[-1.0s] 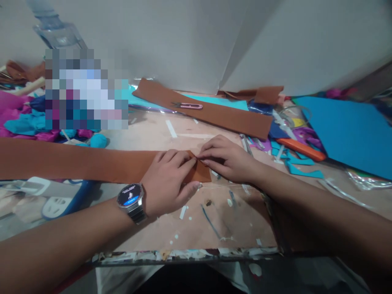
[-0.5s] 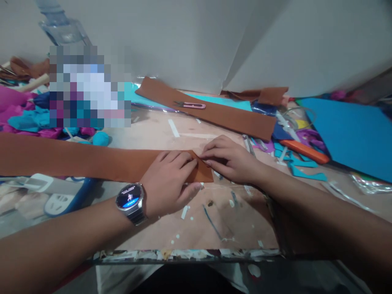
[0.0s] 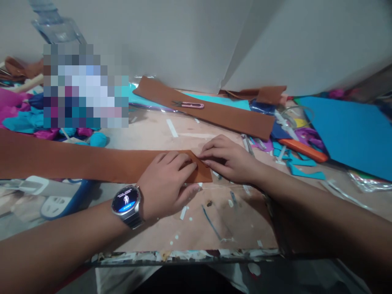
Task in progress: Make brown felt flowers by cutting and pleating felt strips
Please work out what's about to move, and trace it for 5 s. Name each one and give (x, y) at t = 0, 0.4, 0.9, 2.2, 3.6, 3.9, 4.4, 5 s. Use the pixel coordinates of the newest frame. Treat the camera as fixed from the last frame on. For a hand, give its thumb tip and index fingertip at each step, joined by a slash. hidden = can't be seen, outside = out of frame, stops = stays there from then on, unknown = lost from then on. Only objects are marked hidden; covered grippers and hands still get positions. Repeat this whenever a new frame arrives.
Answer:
left hand: (200, 186)/(197, 169) (200, 186)/(197, 169) (200, 184)/(197, 168) (195, 181)/(198, 159) (194, 180)/(194, 158) (193, 177)/(189, 155) (194, 180)/(195, 158) (193, 180)/(195, 159)

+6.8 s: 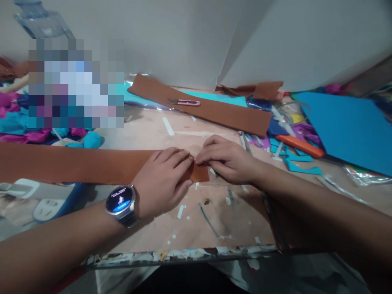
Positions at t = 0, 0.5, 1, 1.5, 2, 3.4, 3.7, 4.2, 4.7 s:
left hand: (191, 180)/(194, 160) (191, 180)/(193, 159) (190, 180)/(191, 160) (191, 180)/(190, 157) (191, 181)/(192, 160) (198, 190)/(196, 167) (198, 190)/(195, 166) (196, 191)/(200, 163) (195, 191)/(200, 167)

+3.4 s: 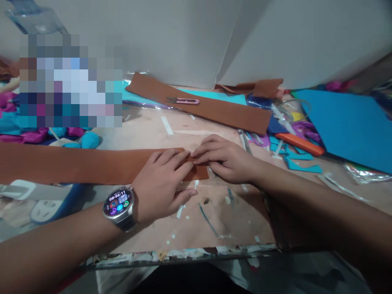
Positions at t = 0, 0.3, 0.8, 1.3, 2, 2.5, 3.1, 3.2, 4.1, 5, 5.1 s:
long brown felt strip: (102, 167) (101, 167) (101, 167) (101, 167) (100, 167) (100, 166) (90, 168) (83, 169) (50, 191) (54, 186) (49, 187)
left hand: (197, 190)/(195, 166) (197, 190)/(194, 165) (195, 190)/(199, 162) (195, 190)/(199, 166) (195, 187)/(193, 157) (193, 180)/(190, 148) (180, 151)/(181, 155) (179, 147)/(179, 151) (175, 162)/(175, 169) (170, 174)/(168, 174) (167, 170)/(164, 171)
right hand: (210, 161)/(192, 167) (210, 159)/(192, 161) (212, 159)/(193, 159) (213, 159)/(194, 159) (208, 163)/(199, 164) (209, 161)/(204, 165) (212, 160)/(206, 155) (207, 162)/(203, 147) (191, 172)/(190, 168) (182, 188)/(184, 178) (183, 184)/(186, 176)

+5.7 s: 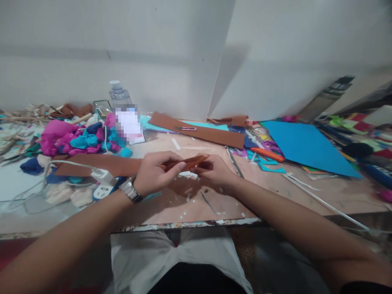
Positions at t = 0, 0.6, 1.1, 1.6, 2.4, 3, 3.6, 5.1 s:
left hand: (184, 163)/(183, 164) (184, 161)/(182, 162) (186, 159)/(180, 161) (187, 167)/(182, 170) (189, 169)/(187, 171) (183, 162)/(181, 165) (186, 165)/(184, 167) (186, 165)/(186, 167)
right hand: (189, 170)/(187, 166) (189, 178)/(187, 174) (188, 180)/(187, 177) (200, 160)/(193, 156) (192, 173)/(187, 167) (186, 163)/(181, 163) (189, 166)/(186, 166) (190, 164)/(190, 166)

